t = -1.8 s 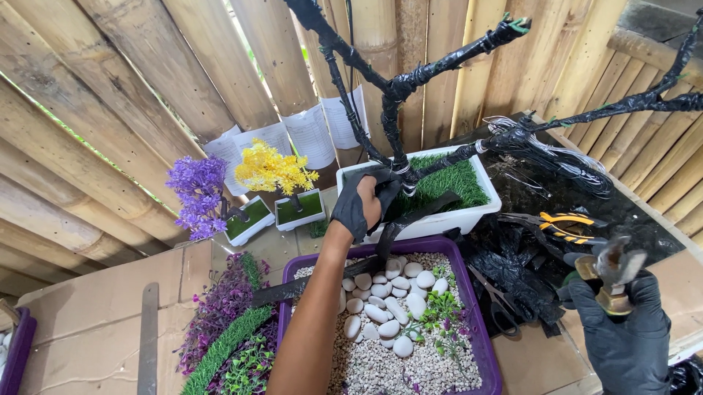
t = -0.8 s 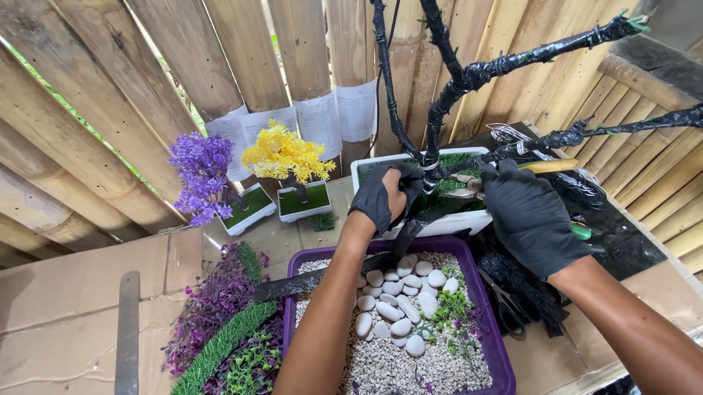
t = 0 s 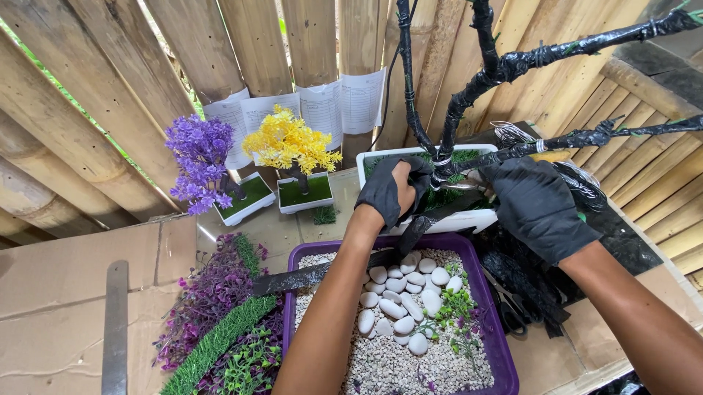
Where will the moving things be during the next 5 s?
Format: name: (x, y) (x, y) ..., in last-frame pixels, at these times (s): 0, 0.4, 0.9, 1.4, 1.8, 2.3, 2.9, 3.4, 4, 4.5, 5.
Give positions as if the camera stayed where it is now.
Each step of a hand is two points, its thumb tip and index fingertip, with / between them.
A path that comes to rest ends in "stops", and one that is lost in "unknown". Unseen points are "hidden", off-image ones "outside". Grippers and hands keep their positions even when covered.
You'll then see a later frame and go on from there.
cutting pliers with yellow and green handles: (500, 180) (492, 183) (496, 180) (501, 172) (500, 164) (501, 164) (497, 167) (490, 165) (481, 148) hidden hidden
left hand: (419, 176)/(424, 163) (422, 177)/(427, 173) (422, 178)/(429, 173) (423, 178)/(430, 172) (425, 178)/(430, 172) (417, 187)/(420, 166) (423, 176)/(421, 160) (415, 183)/(418, 189) (415, 183)/(417, 191) (416, 185)/(418, 189) (419, 183)/(423, 173)
right hand: (497, 196)/(492, 174) (499, 190)/(479, 172) (500, 184)/(475, 171) (499, 174)/(474, 167) (484, 168)/(473, 160) (479, 165)/(479, 147) (469, 166)/(473, 149) (466, 159)/(465, 160) (476, 156)/(458, 160) (469, 160)/(470, 167) (466, 157)/(455, 152)

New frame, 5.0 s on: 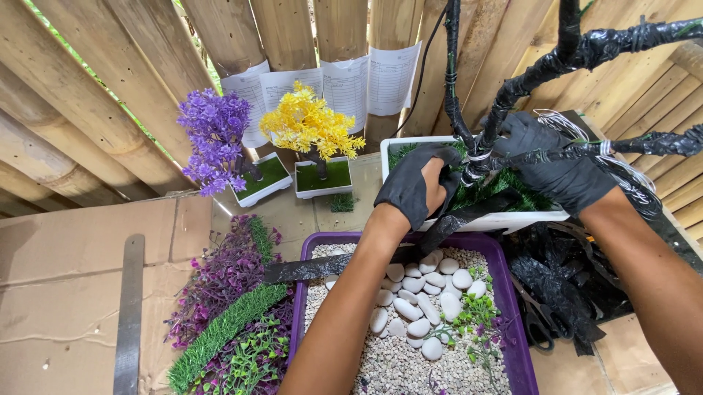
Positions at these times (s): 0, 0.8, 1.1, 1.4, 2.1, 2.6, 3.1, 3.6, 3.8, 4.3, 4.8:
cutting pliers with yellow and green handles: hidden (550, 127) (550, 126) (547, 122) (547, 122) (572, 149) (598, 176) (624, 204) stops
orange and black needle-nose pliers: (589, 238) (589, 238) (589, 238) (589, 238) (589, 238) (589, 238) (589, 238) (589, 238) (610, 239) (652, 237) outside
left hand: (450, 172)/(455, 161) (450, 173)/(451, 160) (446, 171)/(453, 160) (446, 175)/(449, 166) (441, 182)/(444, 159) (440, 177)/(448, 151) (437, 168)/(443, 141) (435, 163)/(452, 162) (452, 165)/(455, 157) (466, 167)/(454, 151) (457, 179)/(452, 193)
right hand: (505, 146)/(493, 140) (491, 142)/(493, 137) (491, 141)/(495, 139) (490, 139)/(493, 137) (481, 146)/(486, 128) (628, 171)/(640, 152) (550, 207)/(561, 169) (606, 242)/(611, 236) (608, 254)/(609, 245) (686, 232)/(678, 228) outside

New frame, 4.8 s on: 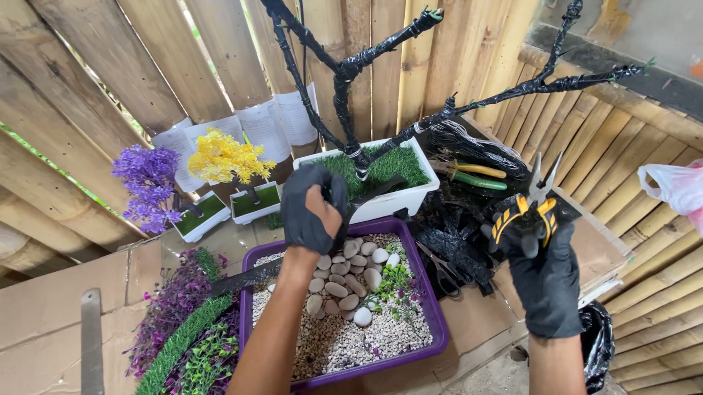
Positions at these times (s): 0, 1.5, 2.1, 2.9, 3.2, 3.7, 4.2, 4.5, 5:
orange and black needle-nose pliers: (532, 211) (411, 176) (412, 174) (409, 202) (406, 202) (408, 205) stops
left hand: (337, 179)/(338, 191) (347, 158)/(356, 154) (351, 158)/(358, 151) (370, 161)/(369, 148) (374, 158)/(368, 147) (378, 161)/(371, 146) (383, 159)/(380, 152) (384, 160)/(386, 154) (381, 162)/(380, 156)
right hand: (566, 226)/(537, 230) (412, 180)/(414, 189) (412, 187)/(415, 182) (400, 214)/(419, 208) (399, 210)/(412, 207) (398, 208)/(415, 200) (393, 222)/(427, 204) (403, 224)/(430, 203) (400, 226)/(423, 206)

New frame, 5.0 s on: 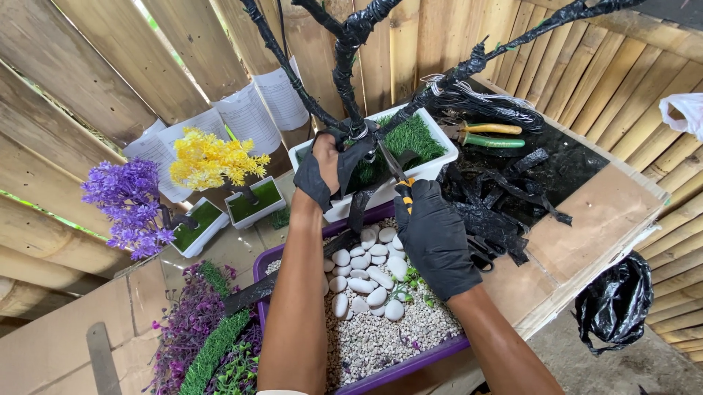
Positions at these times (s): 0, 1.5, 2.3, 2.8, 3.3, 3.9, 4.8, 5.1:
orange and black needle-nose pliers: (404, 188) (405, 179) (406, 182) (411, 182) (408, 160) (419, 188) (413, 174) (413, 176)
left hand: (365, 142)/(363, 134) (364, 140)/(361, 132) (360, 142)/(355, 135) (375, 154)/(361, 124) (382, 154)/(361, 124) (377, 149)/(359, 127) (370, 136)/(368, 133) (369, 137)/(366, 133)
right hand: (396, 208)/(418, 182) (396, 199)/(420, 172) (413, 211)/(402, 188) (398, 202)/(416, 175) (417, 176)/(429, 157) (410, 203)/(432, 181) (405, 182)/(427, 165) (407, 187)/(427, 165)

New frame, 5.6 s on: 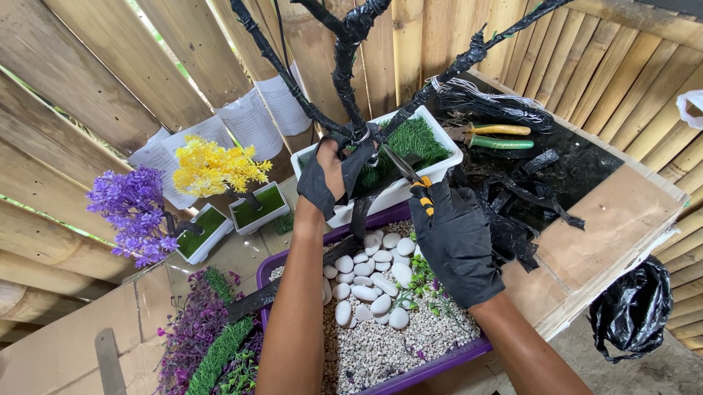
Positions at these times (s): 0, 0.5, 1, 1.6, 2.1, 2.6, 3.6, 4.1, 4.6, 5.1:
orange and black needle-nose pliers: (421, 187) (425, 182) (425, 182) (429, 184) (430, 182) (410, 175) (484, 221) (471, 275) (380, 269) (450, 223)
left hand: (370, 145)/(369, 132) (371, 145)/(369, 136) (372, 143)/(369, 136) (369, 146)/(366, 140) (372, 147)/(368, 142) (373, 153)/(371, 140) (380, 162)/(353, 152) (337, 185)/(341, 171) (309, 214)/(315, 193) (324, 203)/(323, 181)
right hand: (414, 203)/(428, 175) (414, 207)/(420, 181) (412, 210)/(431, 174) (426, 211)/(429, 192) (423, 208)/(448, 182) (428, 185)/(439, 184) (483, 230)/(492, 235) (481, 297)/(476, 275) (397, 278)/(386, 307) (439, 241)/(435, 238)

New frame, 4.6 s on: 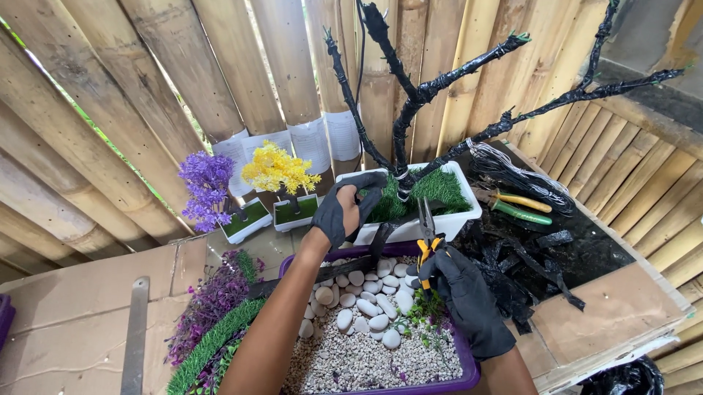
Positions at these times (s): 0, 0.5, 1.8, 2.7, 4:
orange and black needle-nose pliers: (428, 246) (491, 232) (497, 188) (408, 219) (415, 214)
white planter with black wrapped artificial tree: (406, 197) (406, 197) (404, 185) (401, 183) (417, 182)
left hand: (380, 191)/(386, 179) (385, 195)/(388, 178) (391, 179)/(389, 164) (378, 174)/(396, 175) (403, 167)/(407, 169)
right hand: (441, 255)/(426, 278) (478, 245)/(474, 244) (474, 196)/(489, 197) (431, 227)/(422, 235) (430, 224)/(416, 229)

